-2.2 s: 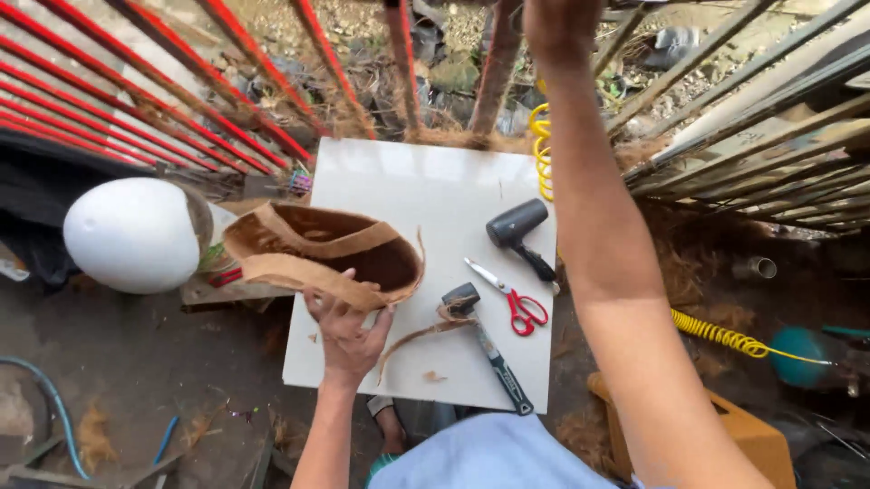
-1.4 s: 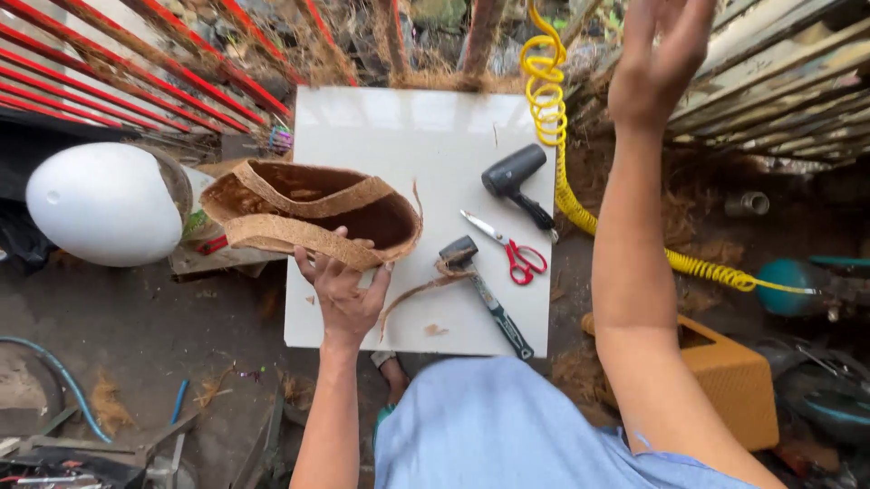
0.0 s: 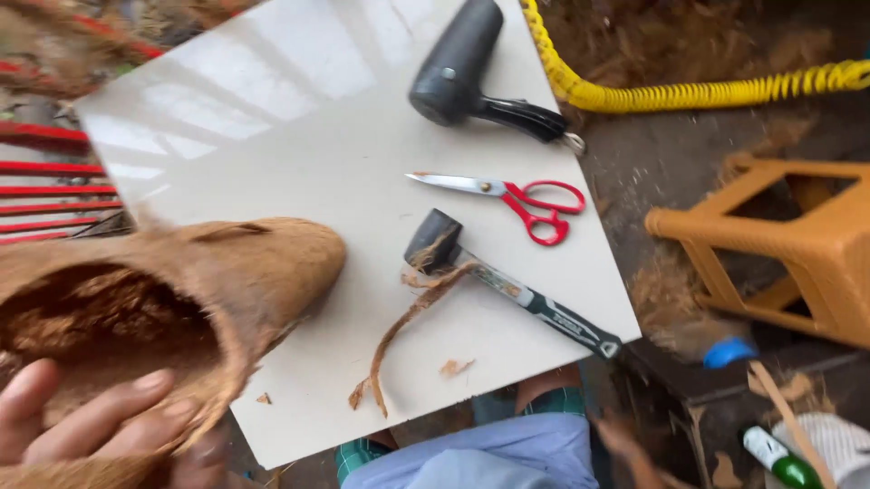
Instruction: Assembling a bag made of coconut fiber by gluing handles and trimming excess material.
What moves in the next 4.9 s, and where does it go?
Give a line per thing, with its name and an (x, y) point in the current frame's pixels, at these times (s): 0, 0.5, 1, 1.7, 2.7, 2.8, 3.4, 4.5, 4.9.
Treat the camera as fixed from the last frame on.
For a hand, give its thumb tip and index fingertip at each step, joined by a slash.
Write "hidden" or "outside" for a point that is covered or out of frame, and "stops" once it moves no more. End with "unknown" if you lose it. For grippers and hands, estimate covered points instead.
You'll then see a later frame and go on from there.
coconut fiber bag with handles: (163, 326) (131, 353) (194, 436) (272, 401) (289, 431) (289, 418) (292, 374) (296, 389) (295, 399)
black hair dryer: (459, 75) (459, 75) (459, 75) (480, 83) (619, 316) (595, 336) (529, 317) (585, 301) (562, 256)
left hand: (194, 441)/(182, 410) (225, 442)/(218, 431) outside outside outside outside outside outside outside

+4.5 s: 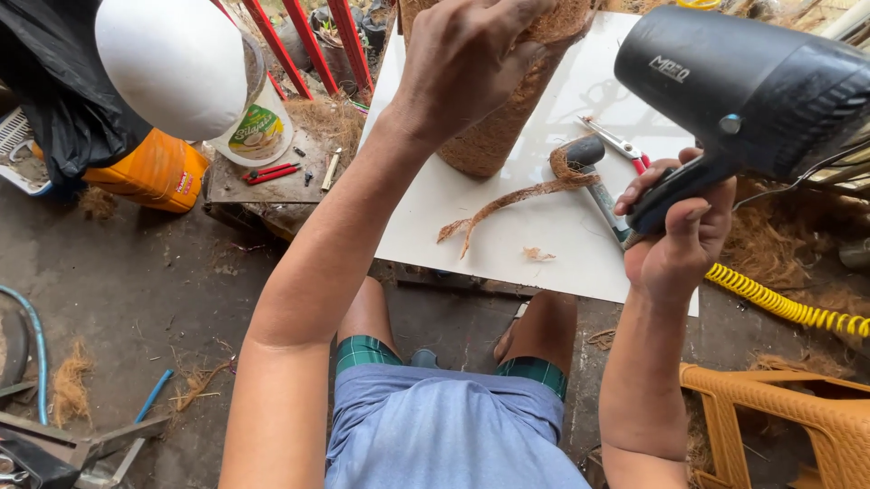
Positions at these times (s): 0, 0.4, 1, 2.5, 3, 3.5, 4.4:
coconut fiber bag with handles: (496, 102) (498, 98) (491, 64) (470, 38) stops
black hair dryer: (741, 102) (737, 84) (708, 82) hidden hidden hidden hidden
left hand: (527, 42)/outside (556, 51)/(563, 8) (556, 39)/outside outside outside outside (490, 43)/outside
right hand: (695, 206)/(687, 158) (691, 185)/(678, 145) (670, 200)/(651, 156) unknown

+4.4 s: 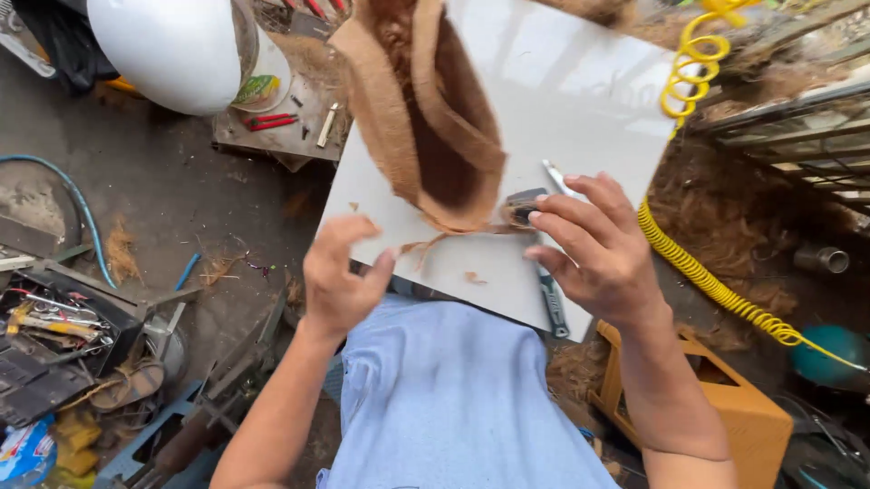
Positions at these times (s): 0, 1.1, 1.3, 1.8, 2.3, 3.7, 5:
coconut fiber bag with handles: (428, 115) (363, 292) (344, 335) (362, 324) (369, 326) (363, 322) (388, 326)
left hand: (395, 250)/(378, 232) (296, 349)/(252, 359) (287, 367)/(260, 373) (329, 347)/(305, 349) (341, 343)/(334, 317) (310, 361)/(304, 329) (351, 342)/(338, 325)
right hand: (524, 247)/(529, 219) (338, 352)/(339, 335) (333, 344)/(321, 336) (358, 330)/(359, 327) (363, 325)/(364, 322) (348, 386)/(345, 344) (365, 344)/(366, 331)

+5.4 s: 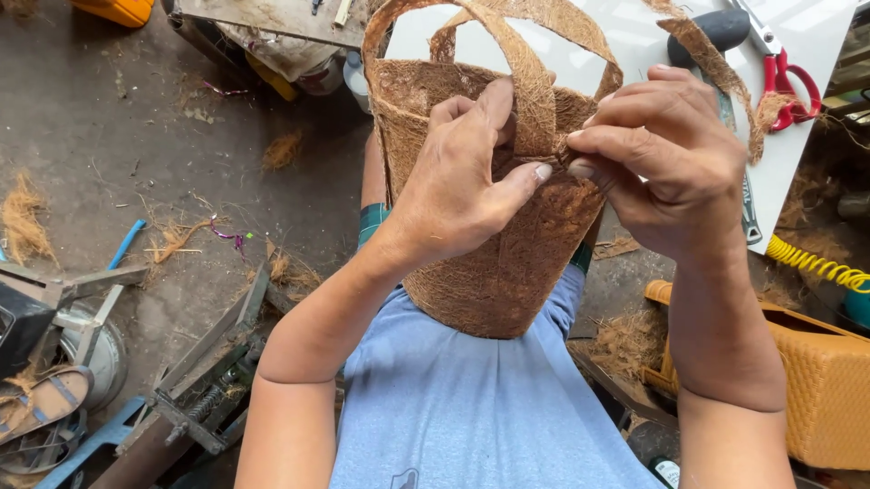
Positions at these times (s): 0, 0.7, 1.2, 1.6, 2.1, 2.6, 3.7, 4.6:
coconut fiber bag with handles: (496, 224) (492, 225) (496, 226) (509, 220) (509, 222) (483, 217) (392, 246) (430, 232)
left hand: (543, 171)/(514, 140) (550, 168)/(537, 156) (547, 167)/(534, 163) (545, 164)/(539, 156) (561, 177)/(545, 112) (482, 157)/(472, 78) (309, 201)/(298, 113) (424, 183)/(383, 81)
right hand: (569, 153)/(574, 138) (560, 155)/(568, 143) (556, 164)/(561, 143) (618, 158)/(629, 117) (576, 176)/(600, 124) (574, 150)/(551, 70) (456, 175)/(396, 148) (497, 184)/(488, 146)

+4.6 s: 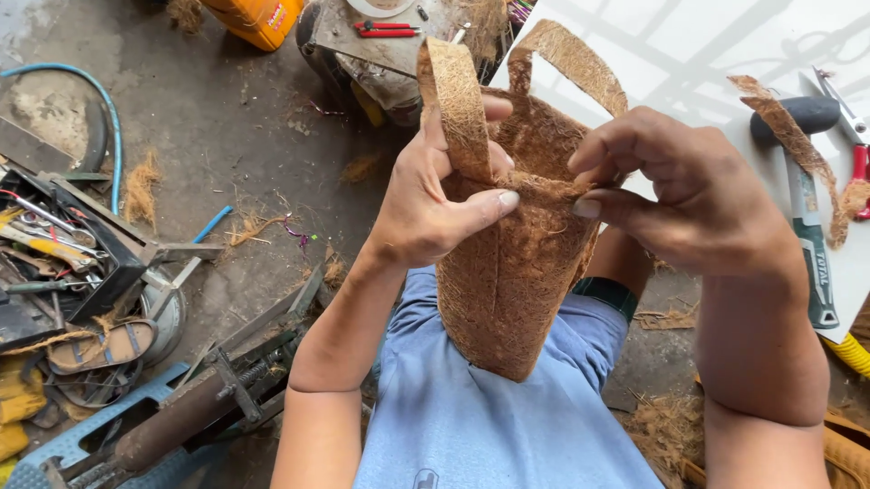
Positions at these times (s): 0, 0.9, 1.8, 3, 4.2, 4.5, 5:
coconut fiber bag with handles: (514, 238) (540, 227) (545, 242) (538, 232) (543, 234) (544, 234) (554, 240)
left hand: (517, 195)/(501, 109) (573, 171)/(567, 170) (582, 194)/(574, 195) (540, 204)/(533, 196) (566, 202)/(560, 182) (572, 201)/(565, 181) (578, 211)/(574, 190)
right hand: (580, 207)/(580, 172) (596, 191)/(606, 167) (597, 214)/(610, 201) (615, 203)/(622, 176) (604, 190)/(621, 183) (627, 217)/(641, 212) (627, 215)/(627, 222)

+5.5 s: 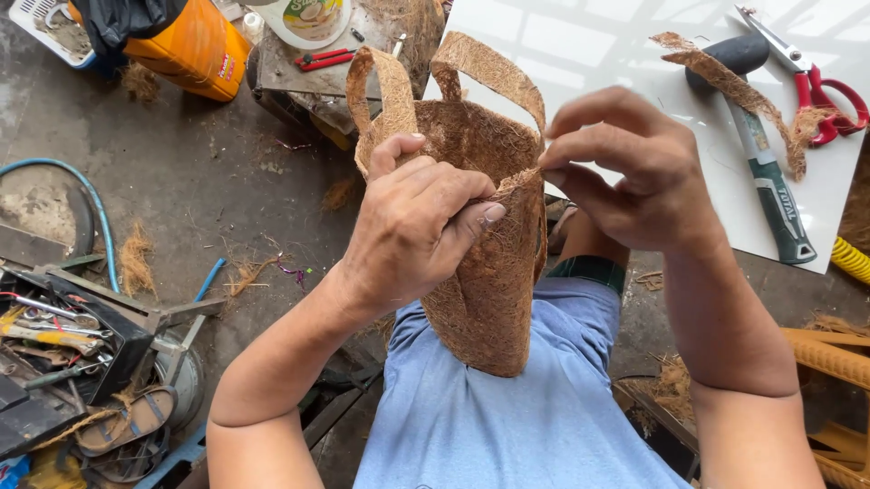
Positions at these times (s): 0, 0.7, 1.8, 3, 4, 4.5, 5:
coconut fiber bag with handles: (483, 244) (481, 251) (480, 246) (437, 261) (422, 255) stops
left hand: (499, 201)/(485, 194) (508, 210)/(495, 201) (502, 224)/(482, 224) (440, 241)/(431, 228) (422, 233)/(415, 230) (415, 228)/(408, 231) (413, 226)/(407, 230)
right hand: (548, 162)/(548, 160) (516, 222)/(520, 203) (566, 196)/(545, 162) (472, 220)/(459, 194) (433, 225)/(433, 212) (462, 213)/(435, 198) (424, 223)/(424, 214)

